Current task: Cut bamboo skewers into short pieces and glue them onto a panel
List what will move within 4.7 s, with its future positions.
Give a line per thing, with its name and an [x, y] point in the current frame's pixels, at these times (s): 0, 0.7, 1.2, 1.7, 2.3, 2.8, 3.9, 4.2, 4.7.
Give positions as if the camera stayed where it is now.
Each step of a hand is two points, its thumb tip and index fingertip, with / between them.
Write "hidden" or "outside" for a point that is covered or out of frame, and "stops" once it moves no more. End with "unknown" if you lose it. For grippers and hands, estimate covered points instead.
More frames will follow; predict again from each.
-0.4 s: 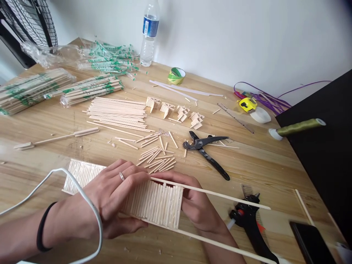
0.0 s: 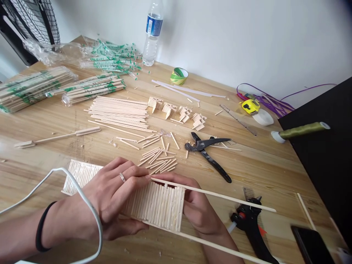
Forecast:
bamboo stick panel with two long rails: [152, 202] [153, 200] [154, 202] [154, 201] [154, 201] [154, 202] [151, 202] [149, 201] [144, 202]
left hand: [144, 211]/[152, 184] [145, 209]/[154, 180] [149, 212]/[154, 181] [149, 215]/[155, 179] [150, 218]/[154, 173] [149, 220]/[153, 183] [149, 221]/[150, 177] [148, 217]/[149, 177] [140, 190]/[145, 181]
right hand: [168, 195]/[151, 179] [166, 194]/[152, 175] [169, 196]/[152, 176] [170, 197]/[153, 177] [169, 199]/[153, 175] [173, 199]/[155, 176] [175, 196]/[151, 179] [171, 197]/[150, 180] [174, 199]/[149, 179]

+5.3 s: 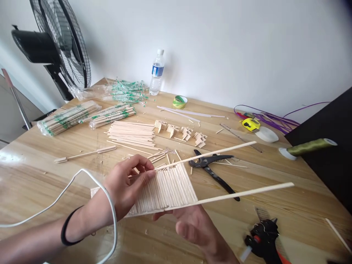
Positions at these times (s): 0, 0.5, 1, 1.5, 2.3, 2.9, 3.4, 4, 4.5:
bamboo stick panel with two long rails: [161, 191] [170, 195] [168, 202] [167, 201] [163, 203] [175, 197] [175, 195] [174, 197] [165, 202]
left hand: [156, 171]/[152, 176] [168, 176]/[163, 175] [163, 186]/[159, 183] [162, 185]/[162, 185] [161, 186]/[154, 204] [157, 180]/[150, 187] [153, 177]/[150, 180] [153, 180]/[147, 180] [157, 186]/[164, 176]
right hand: [177, 221]/[160, 195] [190, 191]/[183, 204] [186, 195]/[185, 211] [187, 194]/[188, 212] [183, 194]/[187, 214] [195, 188]/[184, 189] [196, 185]/[184, 184] [197, 188]/[186, 187] [188, 190]/[174, 185]

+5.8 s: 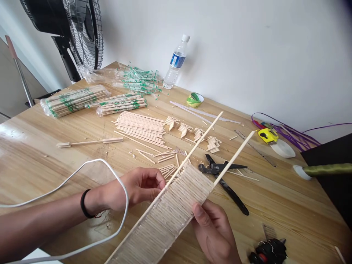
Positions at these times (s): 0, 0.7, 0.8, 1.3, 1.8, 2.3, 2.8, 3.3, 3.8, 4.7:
bamboo stick panel with two long rails: [169, 212] [217, 241] [217, 240] [177, 215] [181, 213] [185, 203] [183, 205] [178, 214] [173, 219] [172, 217]
left hand: [174, 192]/[165, 194] [171, 194]/[164, 193] [170, 195]/[165, 194] [172, 199]/[173, 194] [170, 194]/[162, 200] [168, 172]/[153, 183] [166, 174]/[155, 182] [166, 175]/[164, 177] [168, 184]/[156, 186] [167, 182]/[154, 188]
right hand: [195, 203]/[181, 202] [234, 224]/[215, 229] [232, 223]/[215, 230] [198, 200]/[182, 194] [205, 196]/[189, 195] [213, 187]/[201, 198] [210, 189]/[197, 200] [193, 198]/[178, 199] [186, 201]/[170, 201] [186, 200]/[178, 217]

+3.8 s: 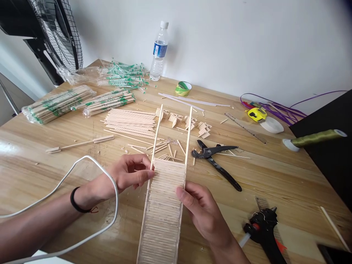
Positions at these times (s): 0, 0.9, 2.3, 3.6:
left hand: [157, 173]/[147, 178] [157, 172]/[146, 179] [153, 163]/[147, 177] [152, 171]/[149, 181]
right hand: [176, 187]/[162, 190] [175, 185]/[171, 202] [177, 186]/[174, 201] [177, 187]/[165, 187]

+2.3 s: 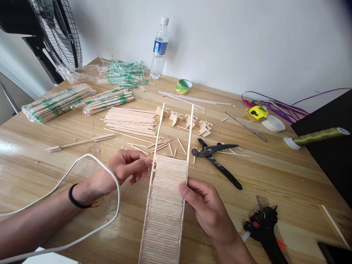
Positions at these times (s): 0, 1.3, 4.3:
bamboo stick panel with two long rails: [166, 202] [167, 204] [176, 206]
left hand: [154, 161]/[147, 175] [153, 170]/[150, 180] [157, 247]/[164, 230]
right hand: [178, 184]/[175, 200] [178, 185]/[166, 185] [201, 175]/[188, 183]

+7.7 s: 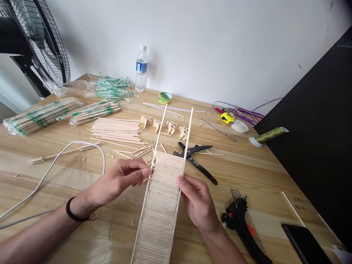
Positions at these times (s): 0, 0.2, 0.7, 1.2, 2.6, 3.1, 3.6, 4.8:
bamboo stick panel with two long rails: [161, 200] [157, 203] [156, 204] [156, 204] [154, 210] [153, 209] [154, 209] [150, 212]
left hand: [151, 171]/[142, 185] [152, 169]/[146, 174] [150, 169]/[141, 180] [149, 170]/[141, 181] [143, 160]/[137, 179] [148, 168]/[142, 169] [147, 165]/[140, 177] [145, 164]/[136, 179]

